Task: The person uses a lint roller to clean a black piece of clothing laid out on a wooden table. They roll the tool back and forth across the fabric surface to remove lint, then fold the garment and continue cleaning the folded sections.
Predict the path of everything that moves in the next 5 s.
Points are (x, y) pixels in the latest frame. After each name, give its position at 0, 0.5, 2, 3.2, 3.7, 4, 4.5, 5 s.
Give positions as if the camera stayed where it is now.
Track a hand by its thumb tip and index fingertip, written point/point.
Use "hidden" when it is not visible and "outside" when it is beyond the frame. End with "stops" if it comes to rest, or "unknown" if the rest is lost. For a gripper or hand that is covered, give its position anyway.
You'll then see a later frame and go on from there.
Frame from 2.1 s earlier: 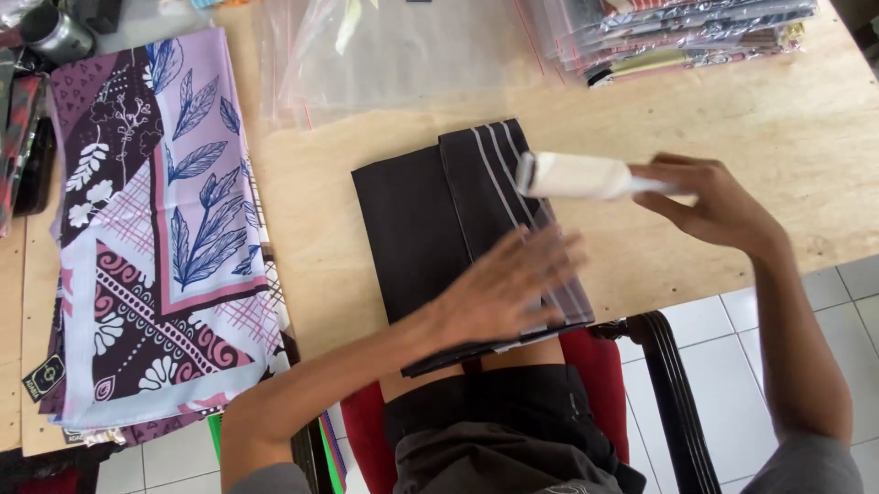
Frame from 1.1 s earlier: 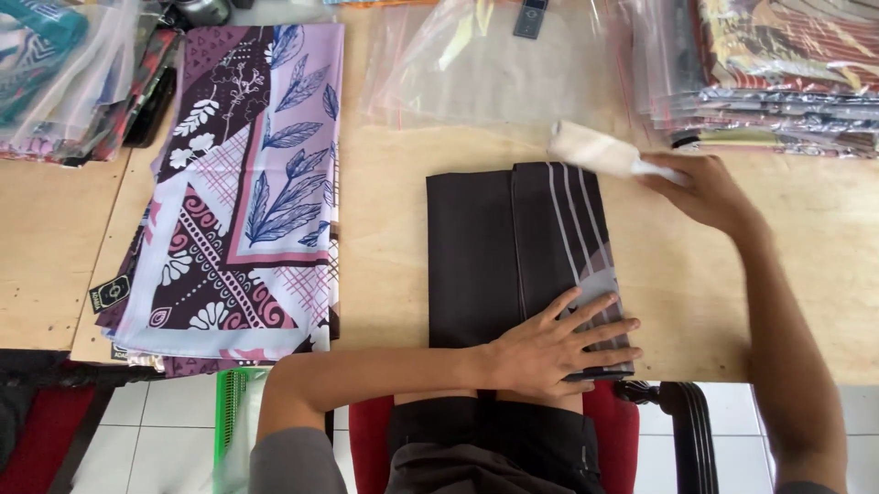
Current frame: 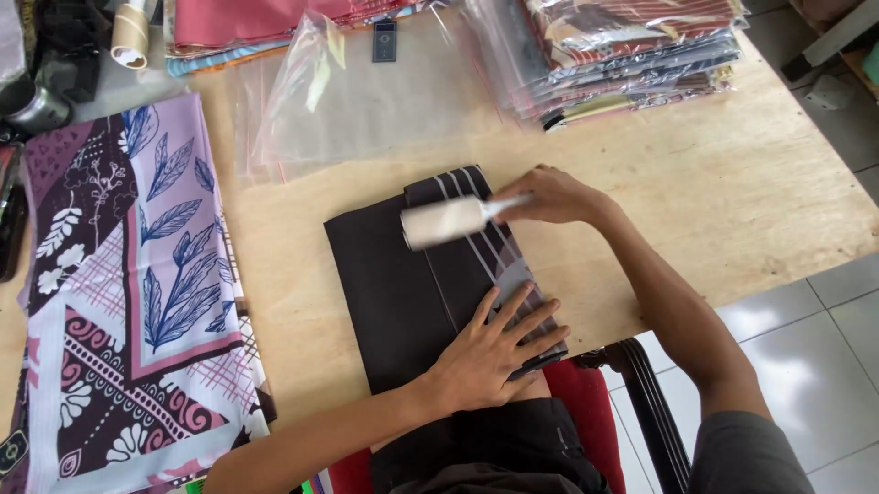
white lint roller: (450, 221) (468, 215) (457, 205) (570, 225) (433, 169) (435, 164) (436, 164) (447, 149)
folded black patterned cloth: (439, 281) (439, 281) (438, 291) (517, 384) (448, 291) (447, 288) (446, 286) (451, 279)
left hand: (545, 375)/(571, 326) (544, 376)/(571, 327) (555, 349)/(546, 342) (352, 403)/(357, 410) (346, 240)/(352, 217) (351, 237)/(349, 213) (349, 227)/(345, 203) (347, 230)/(335, 202)
right hand: (498, 212)/(485, 199) (514, 210)/(501, 197) (509, 209)/(491, 194) (655, 247)/(665, 221) (481, 189)/(477, 176) (482, 183)/(479, 171) (484, 179)/(485, 171) (491, 169)/(495, 152)

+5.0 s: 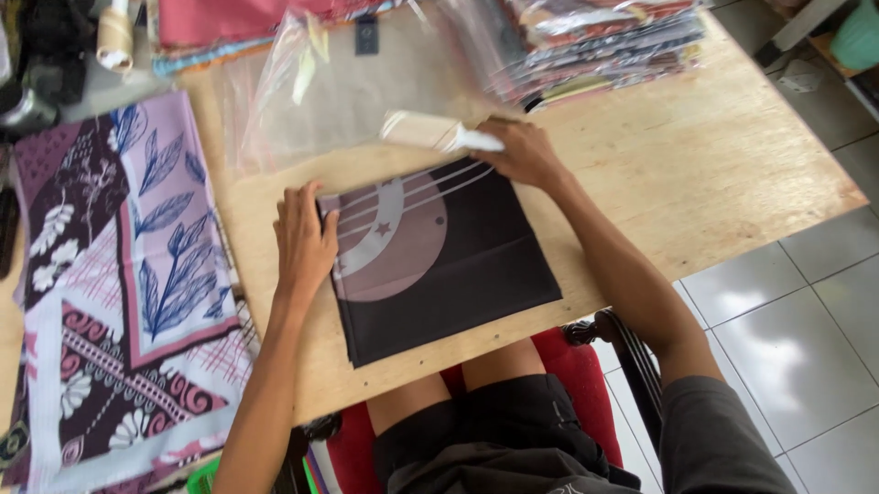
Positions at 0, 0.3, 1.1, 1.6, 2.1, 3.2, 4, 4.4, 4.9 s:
white lint roller: (430, 133) (421, 101) (398, 127) (492, 162) (523, 177) (535, 281) (534, 268) (497, 214) (503, 160)
left hand: (336, 213)/(323, 185) (426, 272)/(422, 234) (389, 233)/(368, 195) (406, 214)/(376, 176) (466, 186)/(483, 156) (469, 178)/(489, 155) (473, 180)/(488, 153) (546, 320)/(567, 275) (544, 320)/(567, 277)
right hand: (474, 150)/(477, 134) (466, 134)/(459, 129) (445, 191)/(436, 170) (512, 213)/(504, 215) (575, 192)/(563, 178) (582, 265)/(561, 266) (589, 260)/(562, 258) (544, 212)/(530, 204) (542, 173)/(529, 168)

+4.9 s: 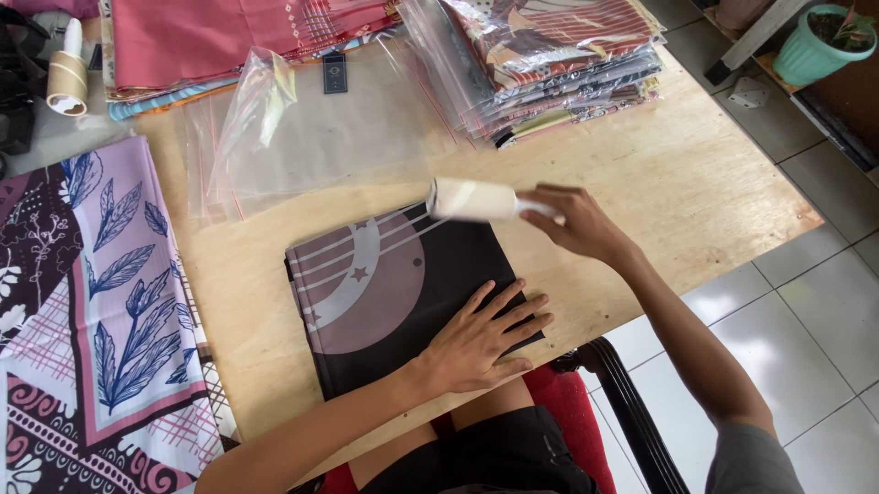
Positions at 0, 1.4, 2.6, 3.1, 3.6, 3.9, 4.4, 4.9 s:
white lint roller: (481, 202) (533, 335) (498, 272) (519, 292) (466, 196) (483, 173) (509, 298) (508, 241)
left hand: (533, 365)/(552, 319) (460, 251)/(469, 220) (459, 251)/(475, 222) (467, 261)/(475, 224) (533, 356)/(547, 304) (519, 315)/(532, 271) (457, 249)/(475, 221) (518, 321)/(526, 273)
right hand: (520, 214)/(508, 209) (578, 319)/(552, 313) (545, 268)/(523, 250) (574, 300)/(548, 277) (511, 207)/(497, 191) (524, 195)/(508, 178) (560, 301)/(535, 284) (558, 262)/(534, 243)

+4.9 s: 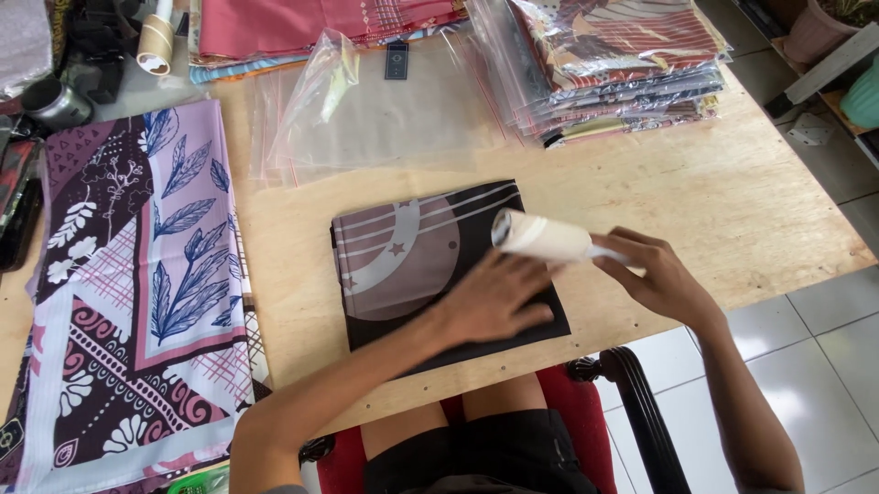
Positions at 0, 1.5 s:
white lint roller: (549, 239) (410, 293)
left hand: (550, 317)/(563, 272) (556, 354)/(570, 311)
right hand: (597, 265)/(575, 243) (461, 273)/(435, 267)

